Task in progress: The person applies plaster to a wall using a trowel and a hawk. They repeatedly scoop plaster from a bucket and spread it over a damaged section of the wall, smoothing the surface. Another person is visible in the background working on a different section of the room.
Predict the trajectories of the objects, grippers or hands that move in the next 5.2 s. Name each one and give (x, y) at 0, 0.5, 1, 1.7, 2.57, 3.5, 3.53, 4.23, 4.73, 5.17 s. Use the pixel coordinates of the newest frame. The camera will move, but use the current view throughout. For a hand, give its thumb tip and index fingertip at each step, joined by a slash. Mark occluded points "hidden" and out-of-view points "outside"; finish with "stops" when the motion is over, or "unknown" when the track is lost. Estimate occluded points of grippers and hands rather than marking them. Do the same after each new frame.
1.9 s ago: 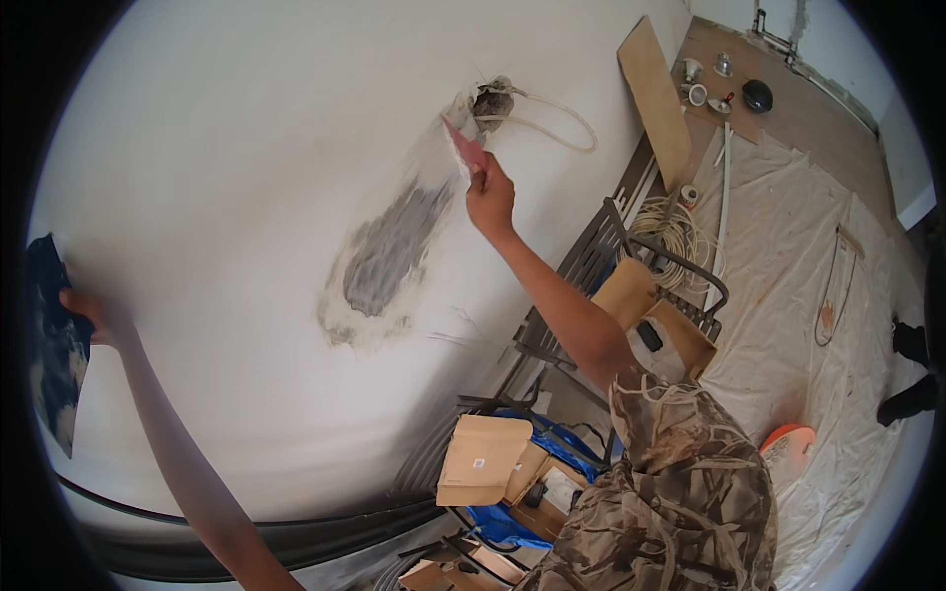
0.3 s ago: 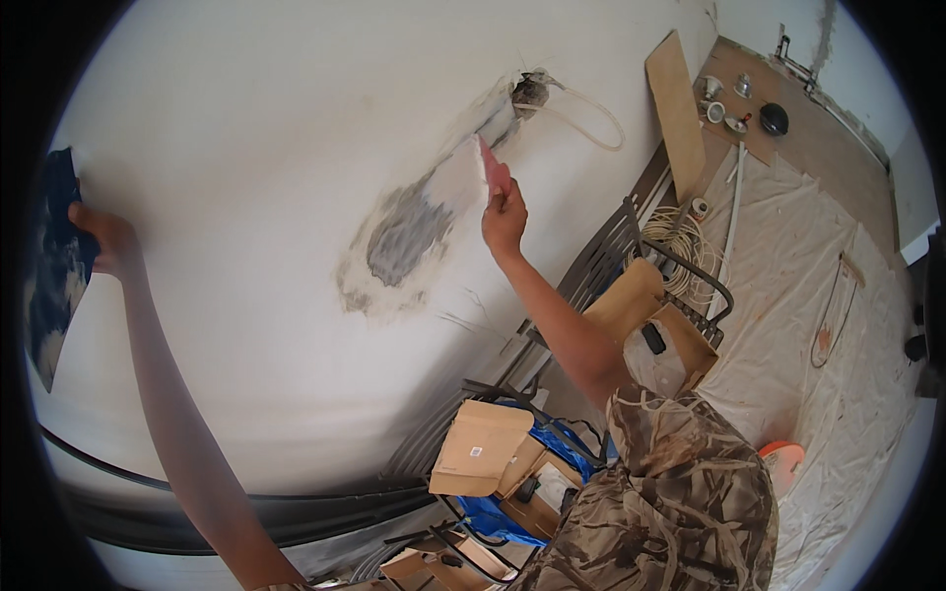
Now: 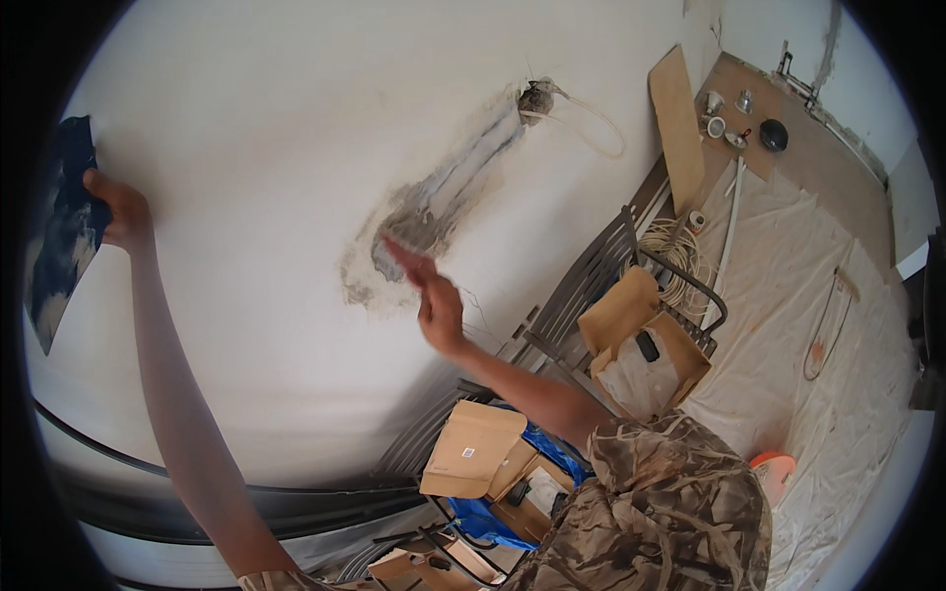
red plastic putty scraper: (408, 262) (515, 139) (520, 206) (477, 163) (462, 235) (462, 184) (459, 189) (405, 289) (455, 244) (383, 313)
blue plaster-stained scraper: (65, 232) (50, 242) (49, 255) (52, 251) (52, 249) (57, 245) (60, 241) hidden hidden hidden
left hand: (92, 171)/(73, 180) (79, 187)/(62, 197) (82, 186)/(70, 189) (88, 183)/(70, 191) (87, 183)/(65, 189) (82, 168)/(68, 189) (83, 168)/(69, 186) unknown
right hand: (423, 287)/(415, 269) (506, 179)/(505, 163) (524, 206)/(523, 196) (491, 186)/(489, 170) (473, 245)/(474, 235) (477, 210)/(474, 195) (473, 220)/(469, 204) (423, 318)/(407, 305) (453, 274)/(452, 255) (400, 343)/(393, 326)

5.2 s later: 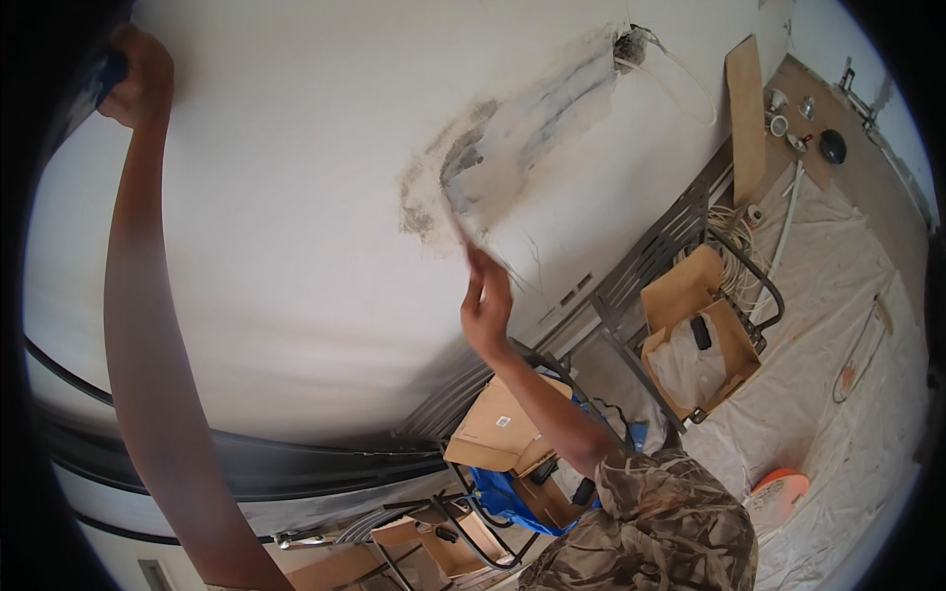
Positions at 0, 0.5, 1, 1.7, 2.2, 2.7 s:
red plastic putty scraper: (463, 233) (488, 200) (455, 242) (470, 190) (491, 267) (400, 267)
right hand: (476, 272)/(473, 250) (498, 232)/(489, 213) (476, 273)/(463, 250) (490, 235)/(479, 216) (513, 293)/(487, 278) (425, 302)/(408, 268)

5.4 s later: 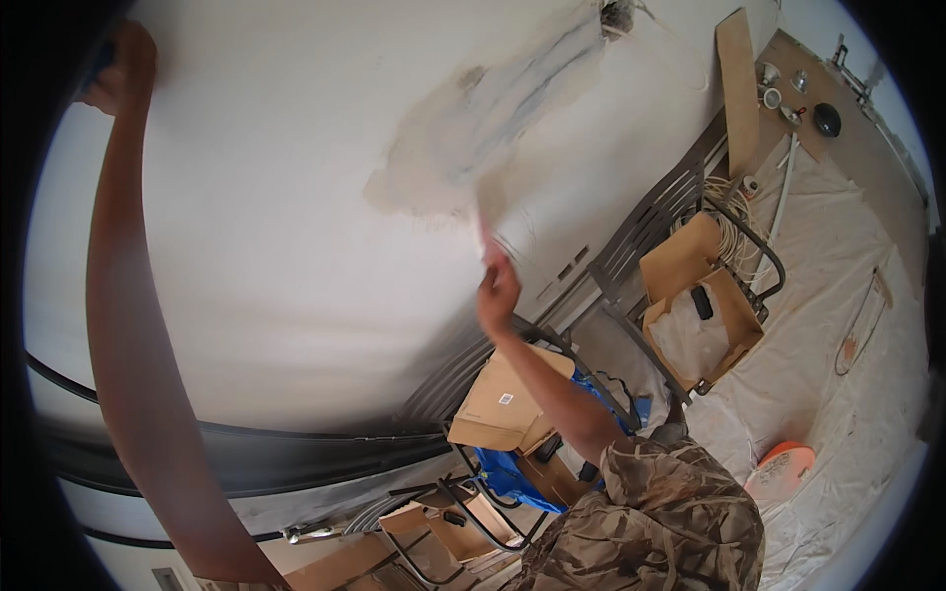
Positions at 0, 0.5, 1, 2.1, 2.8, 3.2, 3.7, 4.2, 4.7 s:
red plastic putty scraper: (485, 236) (407, 266) (540, 170) (443, 170) (568, 114) (626, 160) (736, 345) (755, 392) (619, 492)
blue plaster-stained scraper: hidden hidden hidden hidden hidden hidden (303, 263) (490, 452) (535, 480)
right hand: (492, 260)/(492, 245) (425, 289)/(425, 274) (550, 182)/(548, 166) (483, 189)/(463, 170) (585, 126)/(583, 121) (651, 174)/(640, 158) (770, 352)/(748, 334) (758, 435)/(767, 392) (639, 508)/(609, 490)

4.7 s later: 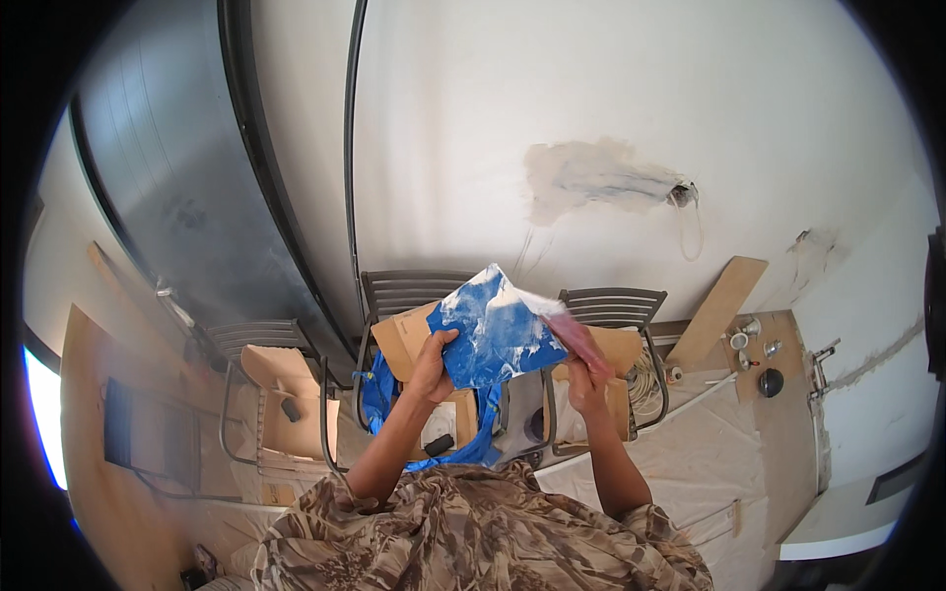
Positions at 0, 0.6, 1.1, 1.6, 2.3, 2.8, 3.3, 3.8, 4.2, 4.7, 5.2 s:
red plastic putty scraper: (569, 331) (553, 341) (558, 350) (560, 332) (659, 339) (669, 242) (606, 194) (668, 213) (649, 198) (597, 206) (603, 196)
blue plaster-stained scraper: (495, 331) (494, 343) (461, 290) (505, 333) (554, 141) outside hidden hidden hidden outside outside
left hand: (453, 332)/(465, 325) (451, 339)/(464, 330) (450, 323)/(451, 308) (488, 353)/(507, 325) (513, 165)/(515, 150) outside unknown
right hand: (571, 353)/(564, 328) (548, 358)/(548, 332) (577, 367)/(575, 356) (577, 346)/(569, 340) (665, 357)/(662, 346) (660, 249)/(661, 247) (607, 217)/(614, 205) (665, 223)/(668, 219) (644, 213)/(650, 205) (597, 226)/(603, 216) (604, 220)/(612, 209)

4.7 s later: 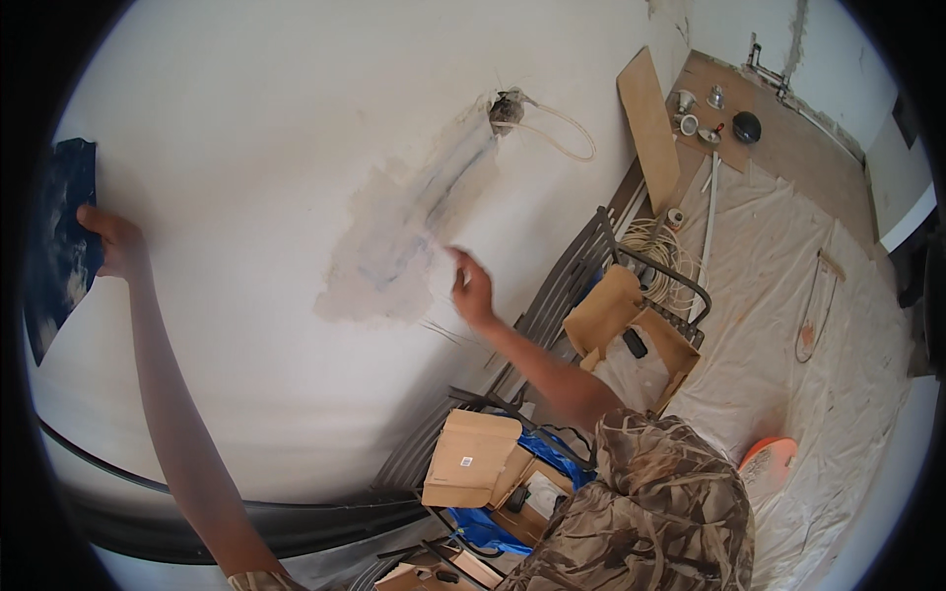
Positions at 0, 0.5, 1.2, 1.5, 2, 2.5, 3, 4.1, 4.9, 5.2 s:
red plastic putty scraper: (439, 245) (433, 224) (481, 175) (419, 281) (509, 170) (474, 176) (381, 319) (497, 447) (543, 416) (564, 400)
blue plaster-stained scraper: (62, 245) (58, 263) (67, 258) (64, 248) (55, 272) (67, 276) (56, 261) (60, 244) hidden hidden
left hand: (93, 198)/(73, 213) (88, 202)/(69, 217) (66, 218)/(62, 251) (83, 204)/(65, 237) (75, 205)/(53, 235) (72, 217)/(55, 240) (72, 210)/(55, 225) (90, 186)/(71, 194) (68, 237)/(53, 252) (77, 218)/(58, 234)
right hand: (462, 262)/(455, 246) (462, 243)/(456, 224) (482, 206)/(476, 191) (444, 302)/(429, 282) (522, 196)/(517, 183) (492, 194)/(486, 178) (411, 331)/(396, 318) (510, 449)/(503, 437) (559, 406)/(543, 402) (580, 394)/(563, 386)

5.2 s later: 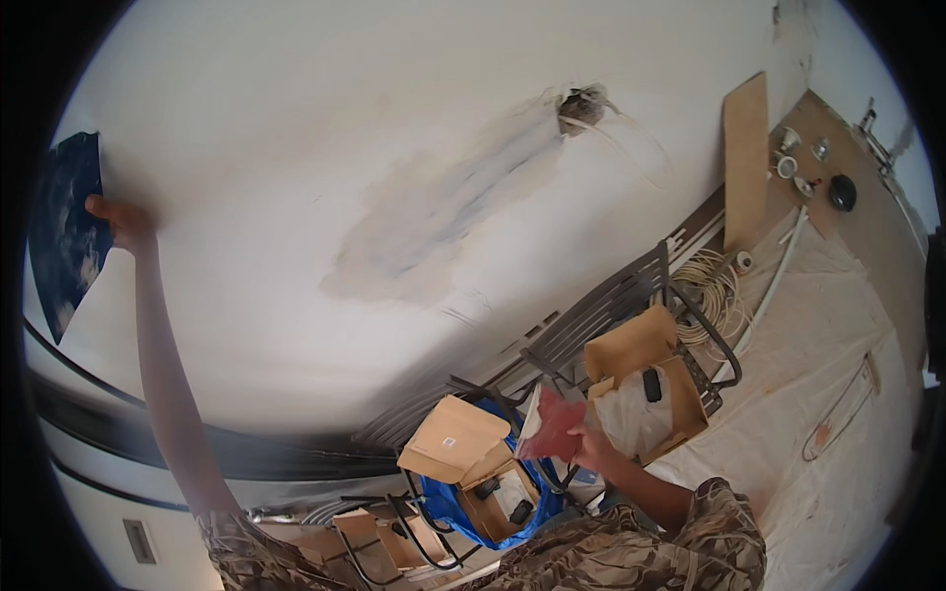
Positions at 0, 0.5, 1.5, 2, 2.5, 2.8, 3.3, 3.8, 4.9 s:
red plastic putty scraper: (551, 426) (463, 238) (384, 307) (490, 207) (448, 279) (453, 234) (522, 195) (424, 277) (451, 327)
blue plaster-stained scraper: (68, 233) (78, 232) (85, 212) (92, 221) (81, 213) (85, 201) (88, 210) (80, 207) (78, 213)
left hand: (99, 188)/(87, 191) (95, 194)/(76, 205) (107, 172)/(94, 176) (98, 173)/(81, 187) (100, 175)/(90, 178) (109, 160)/(98, 162) (108, 166)/(97, 165) (108, 167)/(95, 168) (102, 168)/(82, 174)
right hand: (569, 427)/(557, 411) (478, 281)/(464, 254) (409, 331)/(395, 311) (488, 230)/(488, 214) (446, 305)/(442, 289) (456, 271)/(460, 252) (530, 220)/(534, 200) (445, 302)/(440, 286) (465, 340)/(466, 328)

